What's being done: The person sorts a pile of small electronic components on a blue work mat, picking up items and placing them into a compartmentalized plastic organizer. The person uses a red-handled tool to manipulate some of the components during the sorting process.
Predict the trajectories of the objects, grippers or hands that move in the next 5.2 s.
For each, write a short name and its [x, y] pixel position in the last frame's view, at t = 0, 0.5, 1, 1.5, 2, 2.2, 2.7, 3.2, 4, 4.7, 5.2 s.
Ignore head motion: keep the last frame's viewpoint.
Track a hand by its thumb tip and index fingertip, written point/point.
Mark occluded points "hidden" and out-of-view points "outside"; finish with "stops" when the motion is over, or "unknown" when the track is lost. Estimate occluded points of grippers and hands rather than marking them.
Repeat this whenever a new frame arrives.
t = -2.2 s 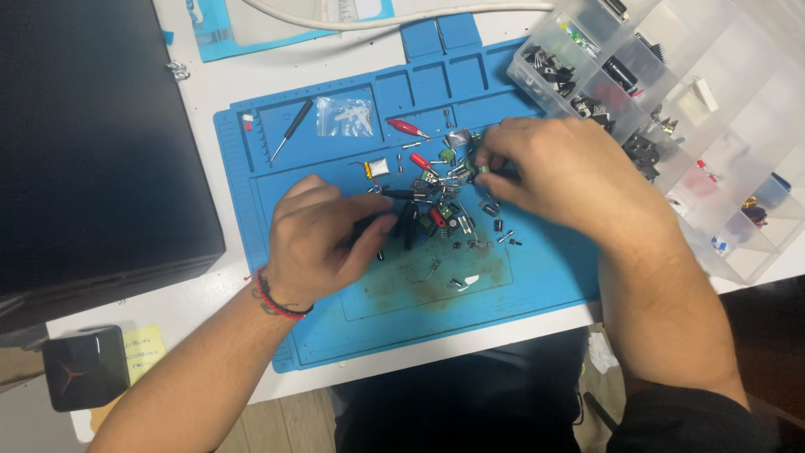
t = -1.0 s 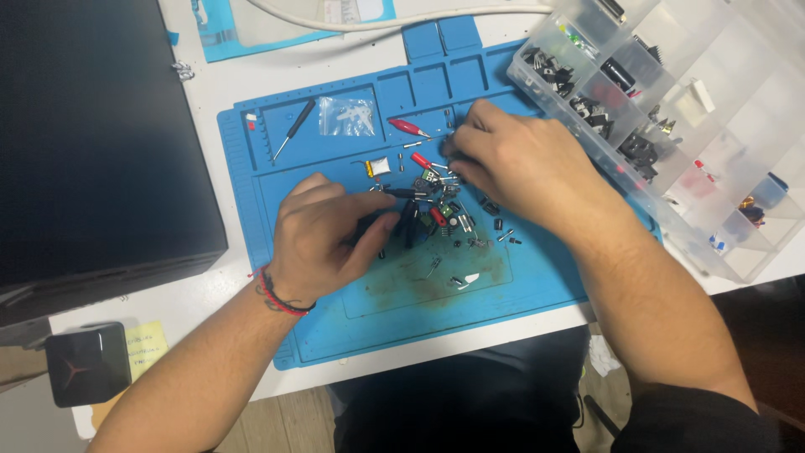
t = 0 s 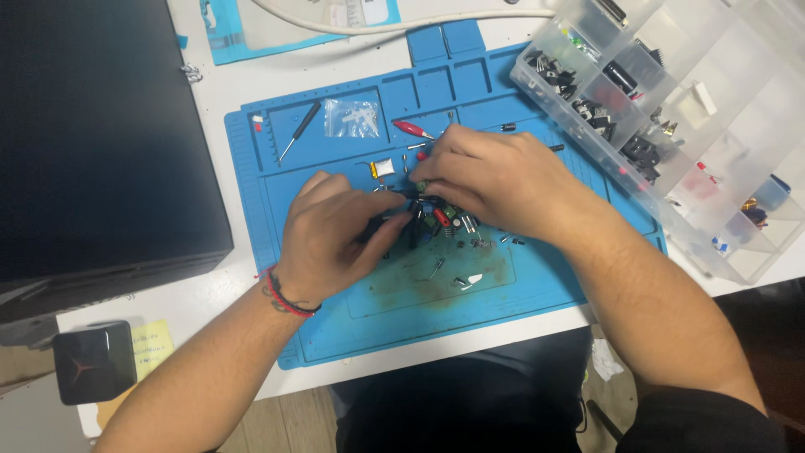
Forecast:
green terminal block: [421, 186] [417, 198] [399, 201] [404, 203] [404, 204] [402, 202] [402, 203] [403, 203] [395, 207] [402, 206] [406, 206]
green terminal block: hidden hidden [420, 194] [417, 202] [415, 202] [415, 200] [414, 200] [414, 200] [452, 167] [479, 143] [479, 143]
right hand: [431, 186]/[419, 174] [416, 208]/[406, 194] [415, 202]/[405, 190] [414, 209]/[412, 196] [409, 210]/[414, 198] [415, 204]/[417, 198] [417, 200]/[417, 197] [415, 201]/[417, 194] [452, 160]/[456, 135] [503, 165]/[504, 135] [490, 169]/[500, 149]

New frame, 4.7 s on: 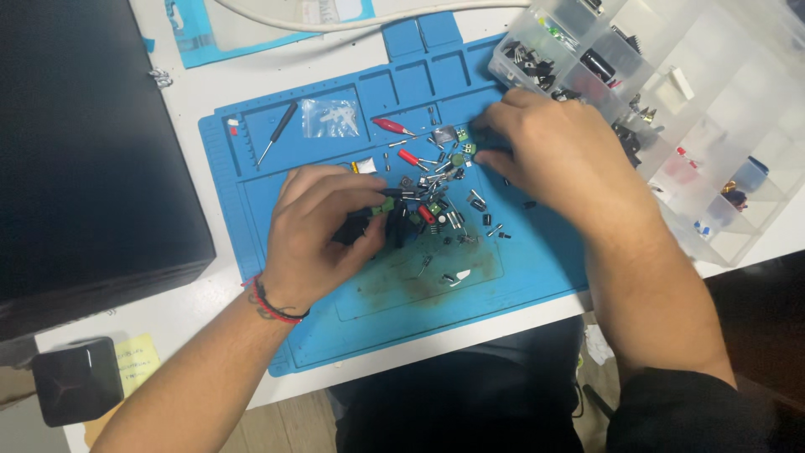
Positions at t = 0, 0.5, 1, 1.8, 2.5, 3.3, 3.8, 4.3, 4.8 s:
green terminal block: [384, 206] [388, 206] [385, 208] [386, 200] [381, 196] [382, 200] [381, 195] [382, 198] [453, 139]
left hand: [379, 210]/[379, 204] [381, 214]/[384, 208] [385, 214]/[390, 201] [381, 208]/[391, 188] [381, 204]/[381, 182] [382, 203]/[380, 191] [378, 203]/[372, 191] [379, 206]/[358, 192] [384, 212]/[382, 190]
right hand: [485, 159]/[486, 129] [473, 164]/[482, 143] [475, 145]/[483, 134] [469, 156]/[462, 136] [457, 158]/[469, 148] [660, 30]/[678, 33] [400, 214]/[402, 171] [386, 208]/[373, 182] [455, 151]/[450, 130]

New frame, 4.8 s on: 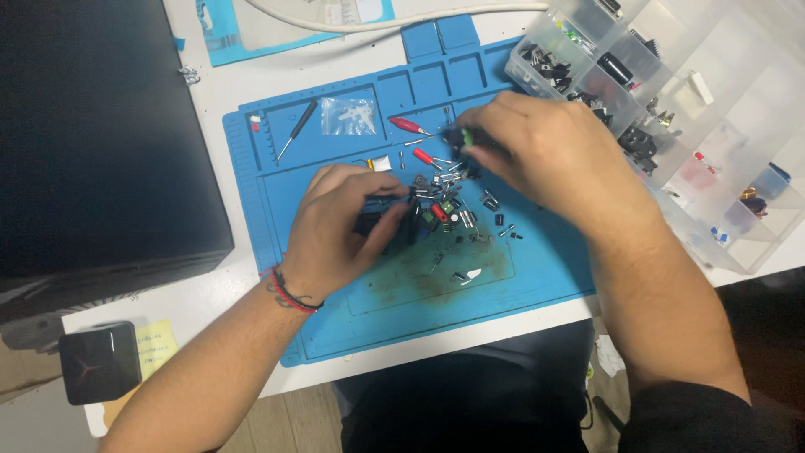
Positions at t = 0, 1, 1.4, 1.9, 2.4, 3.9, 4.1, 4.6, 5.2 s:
red alligator clip: [407, 125] [407, 125] [407, 125] [407, 125] [407, 125] [407, 125] [405, 121] [407, 124] [404, 143]
red plug with metal tip: [425, 157] [425, 157] [425, 157] [420, 154] hidden [393, 185] [391, 180] [398, 182] [383, 176]
green terminal block: [467, 136] [491, 122] stops
left hand: [397, 206]/[396, 184] [416, 227]/[420, 209] [414, 223]/[412, 216] [417, 222]/[414, 215] [394, 201]/[395, 163] [390, 189]/[388, 179] [387, 187]/[387, 176] [392, 186]/[395, 180] [388, 183]/[383, 166]
right hand: [469, 148]/[464, 127] [440, 218]/[443, 203] [447, 213]/[445, 210] [423, 158]/[427, 141] [410, 173]/[416, 173] [425, 144]/[419, 117] [422, 155]/[411, 136] [425, 143]/[418, 133] [432, 142]/[423, 142]

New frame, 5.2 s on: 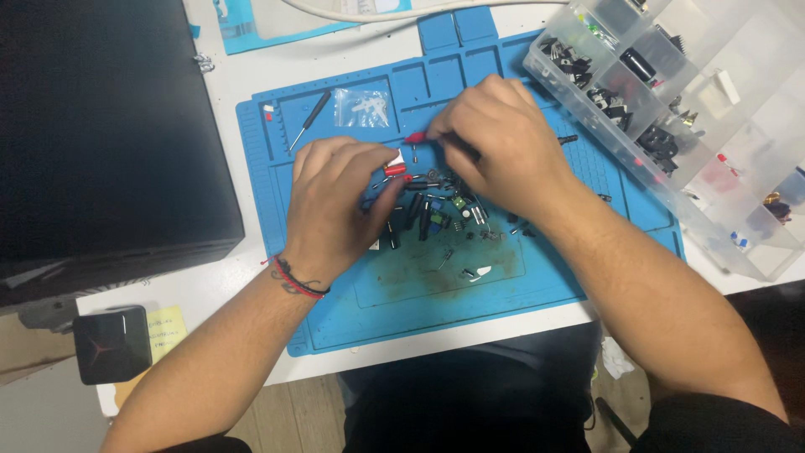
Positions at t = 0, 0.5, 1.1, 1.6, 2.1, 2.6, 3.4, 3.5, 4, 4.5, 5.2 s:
red alligator clip: [418, 137] [411, 176] [464, 112] [441, 139] [428, 144] [421, 164] [424, 165] [423, 166] [418, 168] [412, 170] hidden
left hand: [400, 177]/[396, 159] [404, 183]/[403, 180] [403, 185]/[402, 178] [395, 183]/[399, 182] [398, 183]/[401, 183] [402, 179]/[399, 175] [386, 172]/[390, 179] [384, 167]/[386, 175] [385, 170]/[389, 177] [399, 175]/[397, 177] [400, 181]/[397, 177]
right hand: [447, 137]/[438, 136] [411, 182]/[400, 167] [475, 111]/[455, 96] [444, 143]/[435, 134] [422, 141]/[426, 138] [420, 169]/[412, 169] [421, 149]/[423, 159] [434, 133]/[425, 147] [436, 135]/[422, 131] [410, 174]/[410, 163] [423, 153]/[412, 161]

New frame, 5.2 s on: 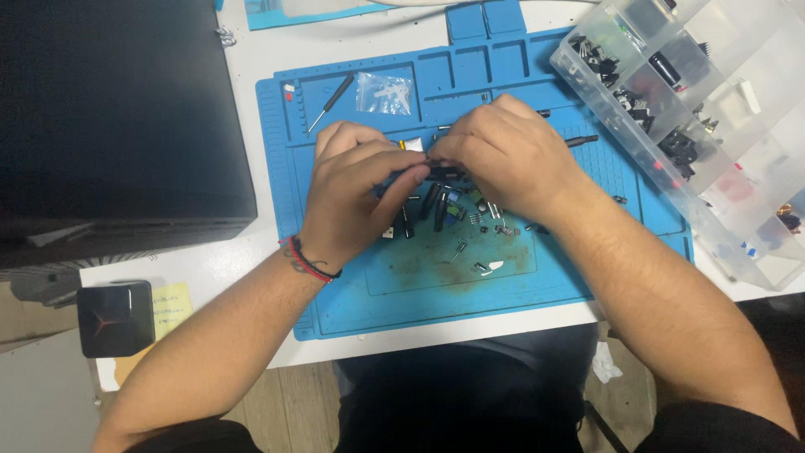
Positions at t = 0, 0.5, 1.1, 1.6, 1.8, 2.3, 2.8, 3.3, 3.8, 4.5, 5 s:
red alligator clip: hidden hidden hidden hidden hidden [451, 142] [445, 158] [446, 158] [443, 165] stops
left hand: [425, 168]/[422, 164] [415, 157]/[418, 160] [416, 158]/[416, 165] [415, 158]/[415, 165] [415, 159]/[415, 166] [427, 169]/[416, 140] [425, 169]/[419, 147] [426, 171]/[423, 152] [427, 170]/[428, 162] stops
right hand: [448, 143]/[436, 149] [461, 117]/[456, 121] [435, 121]/[444, 126] [434, 122]/[446, 132] [434, 121]/[447, 131] [452, 144]/[450, 136] [442, 168]/[438, 159] [440, 168]/[438, 157] [442, 172]/[444, 161] [444, 172]/[458, 173] [446, 172]/[466, 176]

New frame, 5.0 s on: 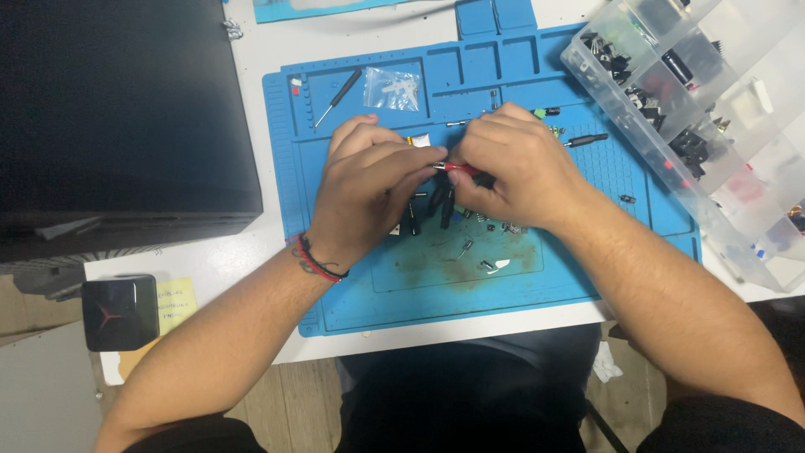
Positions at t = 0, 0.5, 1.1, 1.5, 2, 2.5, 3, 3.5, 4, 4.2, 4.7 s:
left hand: [430, 166]/[440, 156] [429, 167]/[442, 158] [433, 174]/[444, 157] [435, 172]/[445, 161] [430, 170]/[444, 159] [434, 171]/[436, 158] [433, 169]/[442, 164] [419, 159]/[415, 152] [436, 171]/[434, 157] [432, 166]/[433, 164] [431, 169]/[432, 168]
right hand: [453, 170]/[474, 175] [452, 169]/[467, 174] [453, 168]/[465, 173] [451, 172]/[465, 175] [453, 169]/[461, 173] [444, 170]/[459, 162] [448, 162]/[451, 161] [447, 155]/[452, 145] [446, 167]/[451, 153] [442, 174]/[449, 151] [453, 167]/[458, 154]

